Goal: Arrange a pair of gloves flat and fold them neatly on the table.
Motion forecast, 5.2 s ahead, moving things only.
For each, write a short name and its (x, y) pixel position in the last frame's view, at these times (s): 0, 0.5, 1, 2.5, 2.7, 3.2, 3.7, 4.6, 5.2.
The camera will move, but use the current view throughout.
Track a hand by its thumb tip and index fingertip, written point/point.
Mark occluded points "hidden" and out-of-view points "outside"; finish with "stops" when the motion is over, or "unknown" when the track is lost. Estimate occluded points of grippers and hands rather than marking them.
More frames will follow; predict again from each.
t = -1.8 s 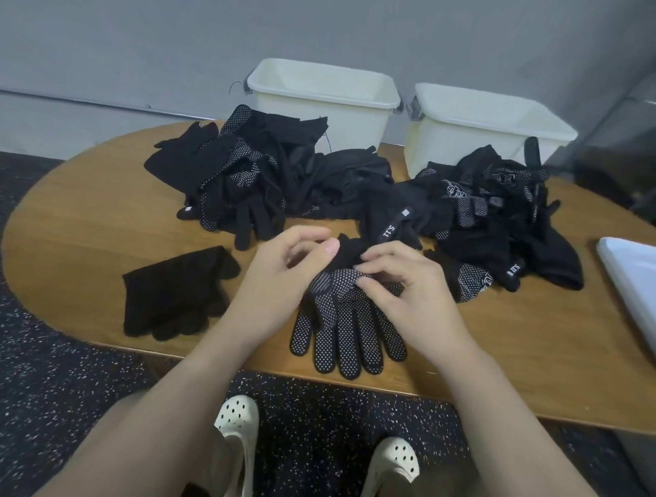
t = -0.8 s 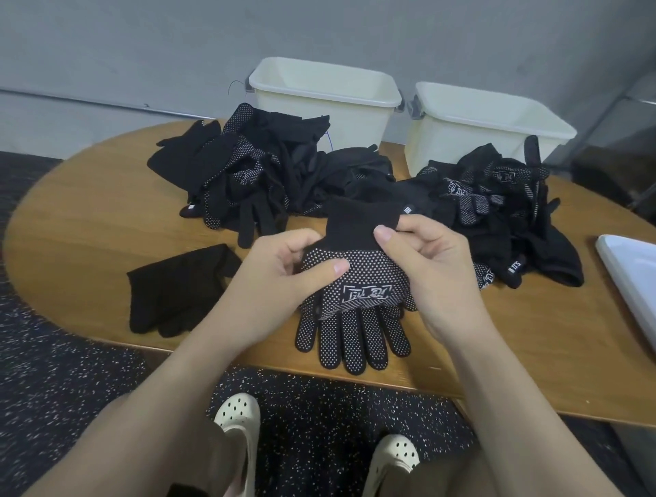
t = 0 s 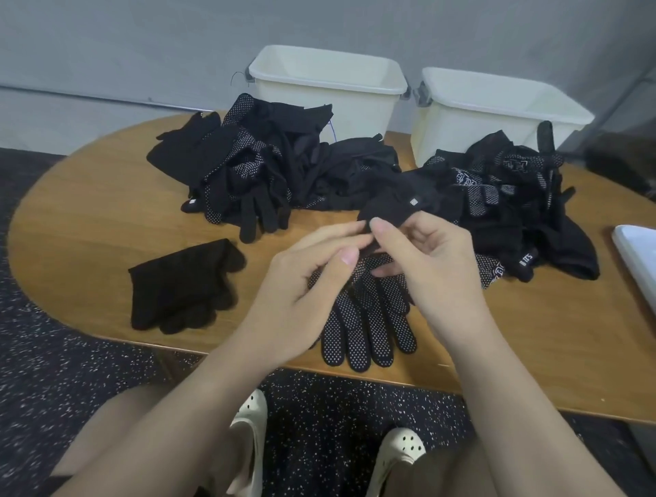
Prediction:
black glove with white grip dots: (369, 272) (385, 294) (359, 292) (350, 294) (351, 294) (348, 295) (354, 298) (355, 296) (348, 295)
left hand: (347, 247)/(372, 237) (353, 278)/(363, 297) (342, 254)/(339, 268) (327, 259)/(316, 266) (335, 233)/(314, 263) (329, 243)/(321, 254) (349, 253)/(357, 243) (360, 337)/(339, 248) (327, 237)/(332, 226)
right hand: (375, 221)/(375, 237) (413, 238)/(392, 237) (386, 258)/(388, 268) (372, 253)/(377, 251) (369, 253)/(373, 255) (370, 254)/(377, 251) (402, 273)/(403, 264) (381, 317)/(378, 272) (364, 340)/(369, 278)

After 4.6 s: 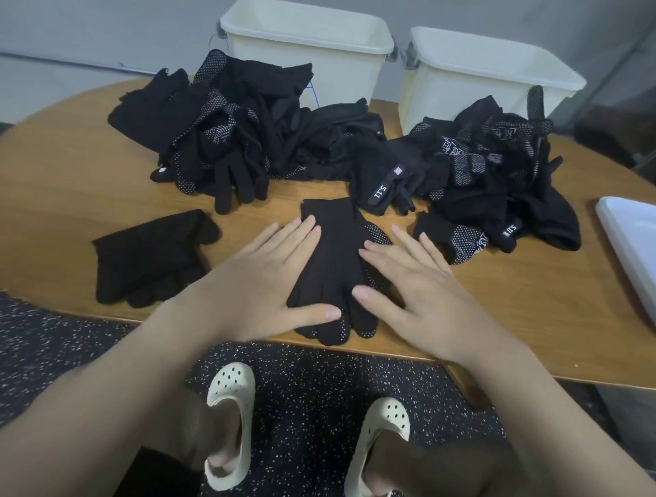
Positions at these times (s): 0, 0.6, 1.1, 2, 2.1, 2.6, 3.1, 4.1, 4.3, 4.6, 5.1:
black glove with white grip dots: (333, 266) (327, 267) (325, 271) (324, 272) (324, 272) (340, 270) (346, 291) (344, 293) stops
left hand: (337, 308)/(317, 218) (306, 207)/(312, 196) (325, 218)/(310, 197) (324, 219)/(315, 214) (324, 216)/(314, 213) (328, 242)/(331, 233) (333, 315)/(334, 293) (322, 301)/(310, 252) (321, 297)/(303, 244) (320, 262)/(312, 242) (326, 273)/(310, 267)
right hand: (358, 287)/(358, 243) (340, 310)/(349, 249) (332, 299)/(339, 237) (332, 301)/(337, 240) (333, 302)/(335, 244) (400, 261)/(399, 239) (393, 264)/(380, 251) (368, 293)/(376, 244) (366, 291)/(379, 244) (358, 269)/(362, 233) (361, 275)/(356, 236)

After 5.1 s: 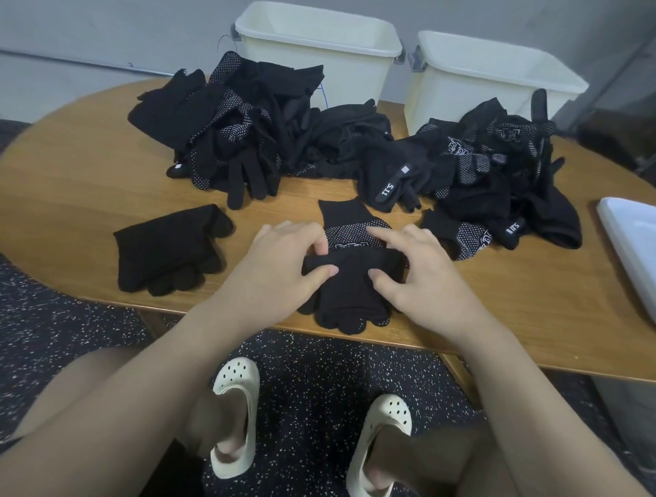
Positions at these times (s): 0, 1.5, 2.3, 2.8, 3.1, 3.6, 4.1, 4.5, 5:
black glove with white grip dots: (352, 287) (157, 231) (159, 242) stops
black glove with white grip dots: (174, 111) (174, 111) (174, 111) (174, 111) (197, 92) (165, 69) (264, 100) (310, 225) (339, 262)
left hand: (336, 265)/(321, 260) (132, 207)/(131, 208) (156, 238)/(144, 197) (189, 126)/(174, 107) (210, 107)/(202, 106) outside outside (294, 144)/(294, 159) (346, 210)/(347, 201)
right hand: (369, 269)/(365, 231) (192, 228)/(194, 226) (191, 231)/(182, 203) (212, 192)/(221, 165) (231, 185)/(235, 166) (250, 186)/(252, 170) (257, 209)/(304, 139) (363, 226)/(336, 212) (346, 235)/(337, 219)

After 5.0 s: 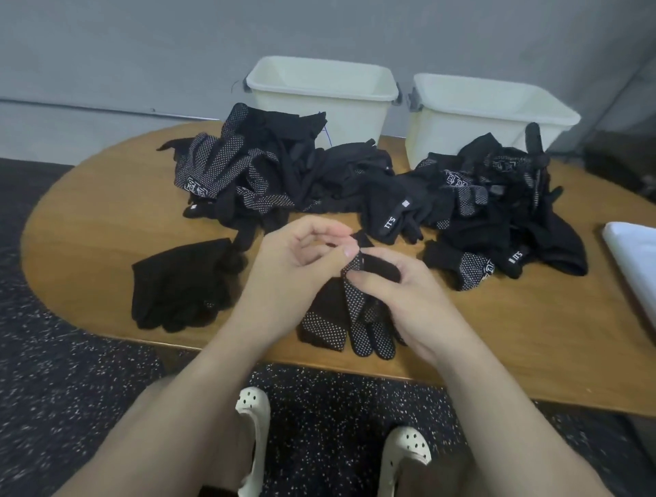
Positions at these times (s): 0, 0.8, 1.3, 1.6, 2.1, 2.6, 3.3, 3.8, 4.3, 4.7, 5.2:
black glove with white grip dots: (343, 297) (377, 268) (384, 281) (358, 266) (343, 256) (349, 299) (329, 291) (334, 294) (347, 294) (342, 293) (326, 300)
left hand: (347, 248)/(348, 240) (331, 267)/(348, 267) (345, 278)/(351, 272) (321, 247)/(299, 260) (311, 232)/(315, 239) (334, 252)/(306, 276) (314, 244)/(307, 261) (323, 246)/(313, 229) (369, 303)/(349, 242) (360, 334)/(335, 249) (296, 264)/(282, 230)
right hand: (349, 271)/(340, 256) (392, 251)/(376, 227) (408, 251)/(397, 233) (391, 254)/(405, 226) (362, 259)/(354, 248) (380, 238)/(371, 266) (362, 256)/(362, 265) (368, 256)/(370, 263) (359, 280)/(358, 247) (360, 282)/(365, 246) (325, 246)/(336, 233)

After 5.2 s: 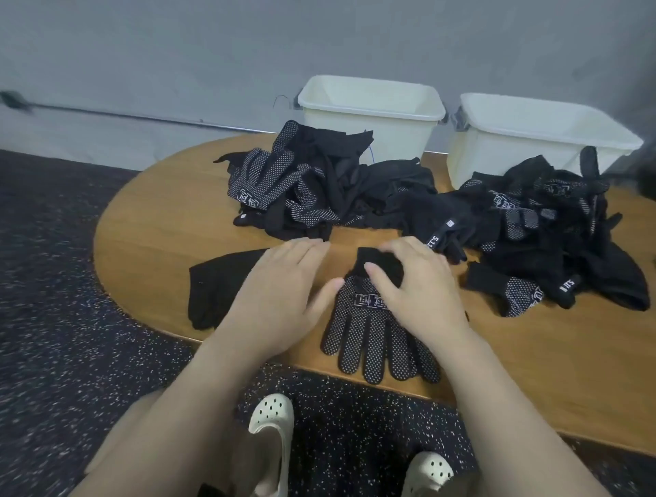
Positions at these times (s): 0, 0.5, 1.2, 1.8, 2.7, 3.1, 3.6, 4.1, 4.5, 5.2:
black glove with white grip dots: (310, 205) (303, 205) (321, 211) (394, 230) (400, 251) (390, 281) (372, 301) (376, 305) stops
black glove with white grip dots: (260, 179) (258, 178) (263, 194) (266, 224) stops
left hand: (342, 278)/(327, 243) (283, 235)/(272, 202) (266, 196)/(269, 196) (370, 262)/(371, 212) (379, 217)/(379, 226) (375, 219)/(358, 250) (363, 257)/(373, 260) (361, 255)/(359, 264) (359, 264)/(354, 266) (353, 257)/(346, 264)
right hand: (368, 262)/(378, 249) (307, 229)/(314, 198) (349, 190)/(345, 185) (422, 206)/(417, 206) (419, 242)/(412, 237) (427, 240)/(411, 245) (407, 275)/(394, 276) (399, 275)/(394, 281) (407, 266)/(404, 272) (404, 272)/(403, 272)

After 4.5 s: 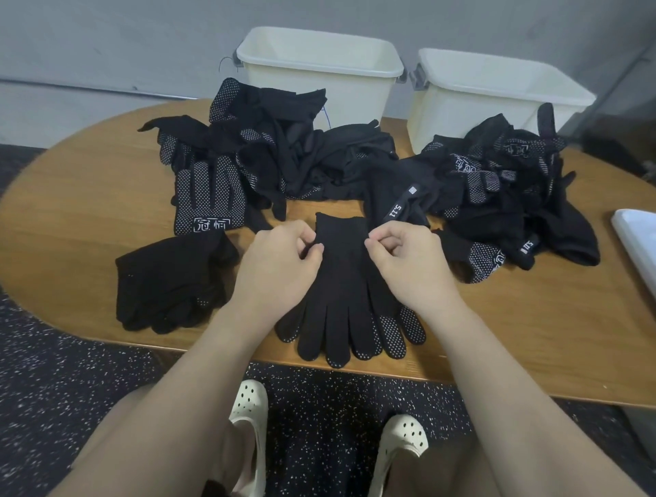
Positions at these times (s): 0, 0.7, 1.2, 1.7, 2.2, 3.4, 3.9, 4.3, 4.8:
black glove with white grip dots: (340, 287) (337, 287) (345, 286) (342, 291) (329, 292) (335, 294) (337, 308) (339, 316) (344, 319)
left hand: (319, 240)/(315, 244) (313, 233)/(306, 242) (368, 298)/(355, 236) (364, 352)/(328, 251) (332, 227)/(337, 215) (341, 245)/(340, 234) (328, 308)/(329, 294) (325, 333)/(331, 317) (344, 317)/(343, 263)
right hand: (371, 239)/(368, 246) (369, 246)/(368, 246) (370, 277)/(358, 259) (364, 308)/(355, 262) (336, 290)/(337, 249) (370, 323)/(355, 297) (397, 276)/(390, 273) (359, 294)/(351, 278) (350, 315)/(346, 271)

